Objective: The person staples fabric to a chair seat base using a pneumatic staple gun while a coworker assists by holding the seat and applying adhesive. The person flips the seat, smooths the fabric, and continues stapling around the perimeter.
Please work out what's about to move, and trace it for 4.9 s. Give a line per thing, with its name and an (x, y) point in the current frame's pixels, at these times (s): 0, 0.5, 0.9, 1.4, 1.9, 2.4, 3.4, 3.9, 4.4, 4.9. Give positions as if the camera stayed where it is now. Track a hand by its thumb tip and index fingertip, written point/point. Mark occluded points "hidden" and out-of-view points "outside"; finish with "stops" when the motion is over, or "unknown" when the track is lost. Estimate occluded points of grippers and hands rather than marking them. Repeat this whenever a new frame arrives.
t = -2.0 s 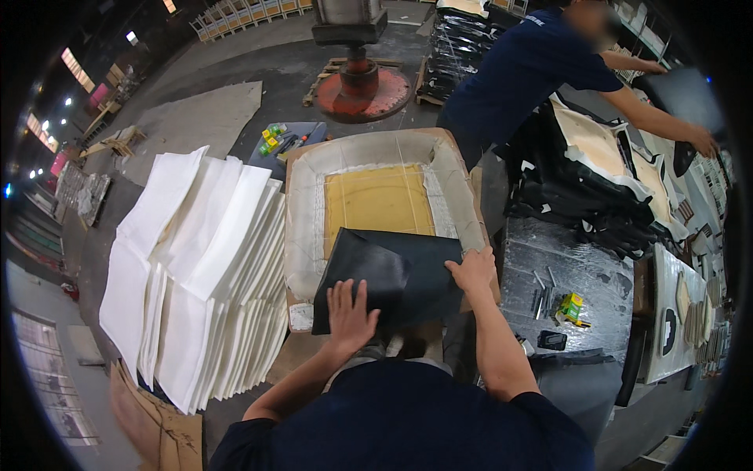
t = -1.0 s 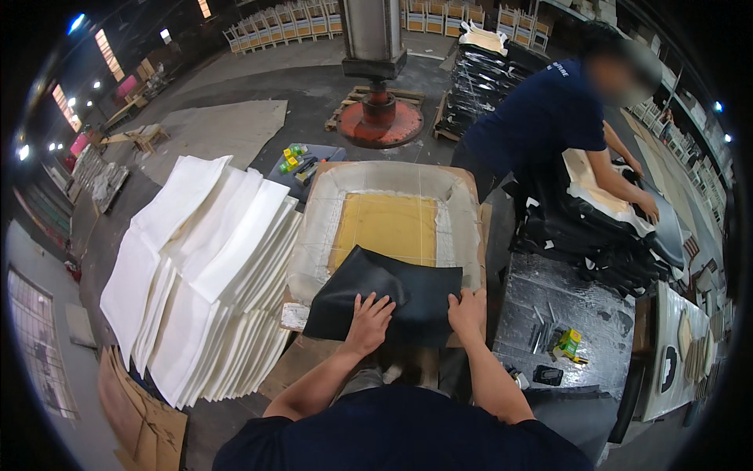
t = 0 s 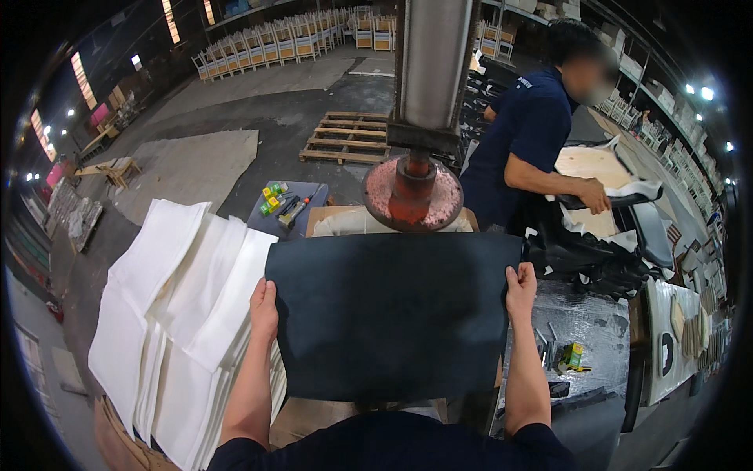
black leather cover sheet: (391, 316) (387, 308) (389, 301) (393, 304) (392, 304) (392, 301) (389, 300) stops
left hand: (271, 278)/(280, 272) (295, 236)/(296, 234) (295, 227)/(294, 227) (292, 306)/(290, 307) (295, 349)/(299, 347) (290, 332)/(295, 334) (289, 323)/(296, 323) (288, 322)/(295, 324) (307, 329)/(291, 316) (368, 372)/(371, 349)
right hand: (507, 262)/(516, 271) (477, 231)/(484, 235) (475, 220)/(483, 224) (500, 279)/(500, 281) (494, 331)/(493, 334) (490, 335)/(489, 341) (487, 340)/(486, 346) (485, 339)/(485, 347) (490, 344)/(503, 337) (390, 382)/(396, 374)

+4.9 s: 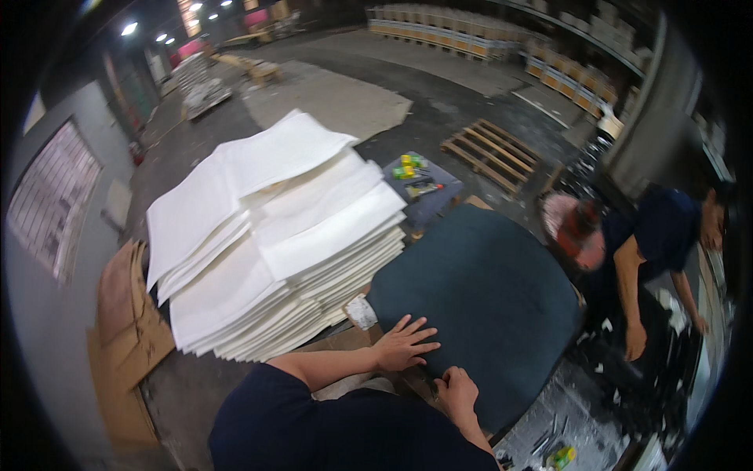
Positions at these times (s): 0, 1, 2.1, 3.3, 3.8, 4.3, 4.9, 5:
plywood seat base with white foam: (286, 151) (285, 150) (294, 165) (291, 122) (238, 89) (326, 170) (479, 265) (490, 275)
left hand: (424, 362)/(441, 344) (277, 186)/(273, 166) (291, 197)/(295, 176) (267, 101)/(276, 87) (102, 52)/(114, 47) (259, 110)/(262, 117) (370, 176)/(395, 171) (379, 186)/(404, 180)
right hand: (434, 382)/(445, 378) (439, 382)/(448, 380) (438, 386)/(447, 382) (399, 302)/(405, 300) (315, 155)/(296, 151) (338, 243)/(353, 223) (540, 352)/(540, 326) (553, 358)/(550, 332)

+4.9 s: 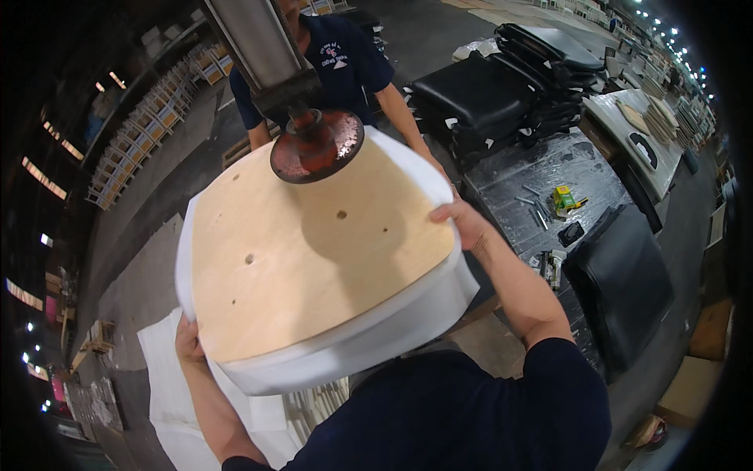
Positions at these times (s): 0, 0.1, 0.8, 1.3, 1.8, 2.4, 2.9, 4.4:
black leather cover sheet: (480, 288) (480, 288) (480, 288) (480, 288) hidden hidden hidden (507, 273)
plywood seat base with white foam: (320, 247) (335, 239) (349, 218) (357, 218) (372, 228) (371, 245) (372, 245) (381, 253)
left hand: (198, 320)/(206, 289) (211, 315)/(217, 284) (245, 282)/(249, 258) (254, 267)/(259, 246) (274, 299)/(291, 283) (292, 301)/(303, 299) (300, 309)/(296, 299) (295, 303)/(297, 300)
right hand: (430, 216)/(406, 205) (443, 204)/(417, 197) (459, 204)/(441, 187) (465, 198)/(449, 186) (466, 205)/(451, 202) (467, 258)/(464, 253) (466, 261)/(465, 252) (480, 234)/(477, 235)

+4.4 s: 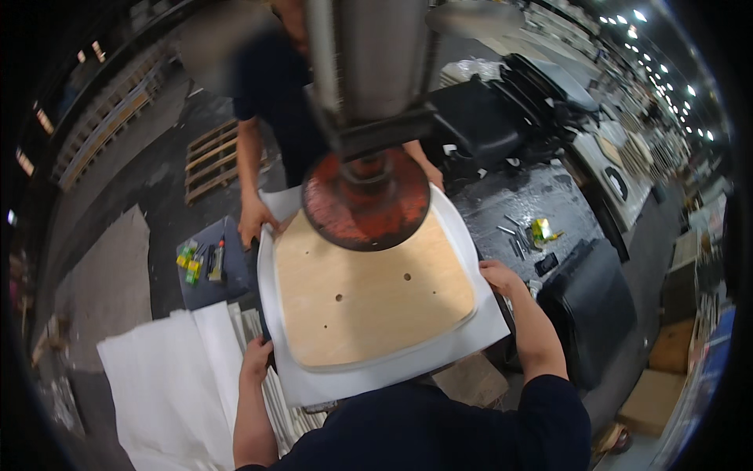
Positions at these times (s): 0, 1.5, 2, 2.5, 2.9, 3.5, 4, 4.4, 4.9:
black leather cover sheet: (506, 316) (267, 330) (266, 331) (265, 332) (267, 323) (275, 324) (394, 376) (386, 377) (387, 369)
plywood seat base with white foam: (374, 283) (363, 273) (364, 271) (363, 276) (362, 272) (369, 271) (367, 278) stops
left hand: (278, 332)/(279, 327) (279, 331)/(275, 339) (279, 330)/(276, 337) (280, 333)/(277, 342) (283, 333)/(279, 344) (285, 336)/(284, 346) (270, 355)/(272, 363) (269, 373)/(271, 378) (259, 342)/(258, 340)
right hand: (472, 268)/(469, 269) (460, 265)/(462, 268) (463, 268)/(464, 272) (458, 269)/(458, 270) (467, 268)/(461, 268) (468, 266)/(467, 271) (457, 272)/(471, 281) (455, 274)/(469, 281) (452, 278)/(462, 284)

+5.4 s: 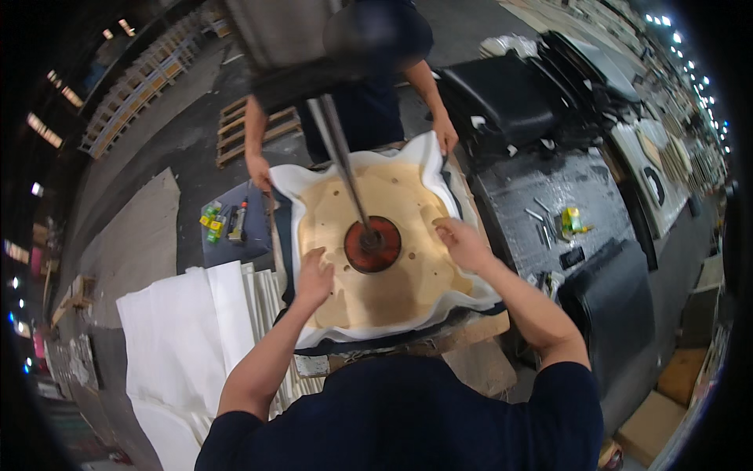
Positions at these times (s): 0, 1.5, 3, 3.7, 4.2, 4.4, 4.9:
black leather cover sheet: (388, 340) (408, 331) (409, 340) (401, 339) (391, 340) (389, 343) (407, 338)
left hand: (331, 264)/(319, 246) (473, 334)/(478, 334) (342, 366)/(338, 368) (327, 333)/(329, 349) (309, 340)/(317, 356) (325, 370)/(335, 374) (381, 327)/(405, 349)
right hand: (437, 233)/(437, 226) (497, 297)/(494, 298) (498, 286)/(497, 294) (350, 343)/(348, 358) (347, 344)/(355, 367) (407, 334)/(404, 355) (432, 311)/(429, 332)

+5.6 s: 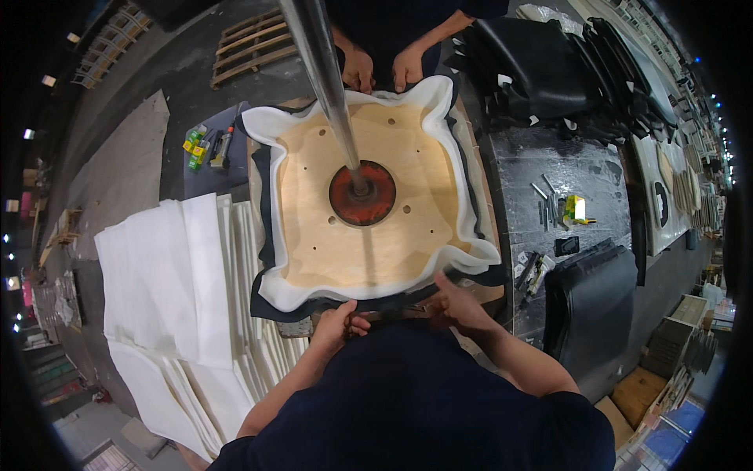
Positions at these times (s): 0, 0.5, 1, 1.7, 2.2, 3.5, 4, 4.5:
black leather cover sheet: (386, 304) (390, 298) (381, 304) (423, 293) (411, 286) (422, 291) (428, 284) (433, 269)
pneumatic staple gun: (533, 276) (533, 276) (533, 276) (533, 276) (533, 276) (518, 331) (490, 323) (469, 316)
left hand: (349, 294)/(364, 314) (352, 287)/(364, 316) (295, 296)/(318, 304) (367, 320)/(370, 306) (396, 302)/(396, 285) (404, 320)/(414, 303) (413, 299)/(412, 286) (422, 268)/(416, 265)
right hand: (432, 273)/(426, 307) (450, 270)/(448, 293) (473, 258)/(467, 275) (521, 288)/(511, 298) (531, 290)/(535, 290) (512, 324)/(522, 311) (477, 327)/(484, 309) (452, 326)/(463, 302)

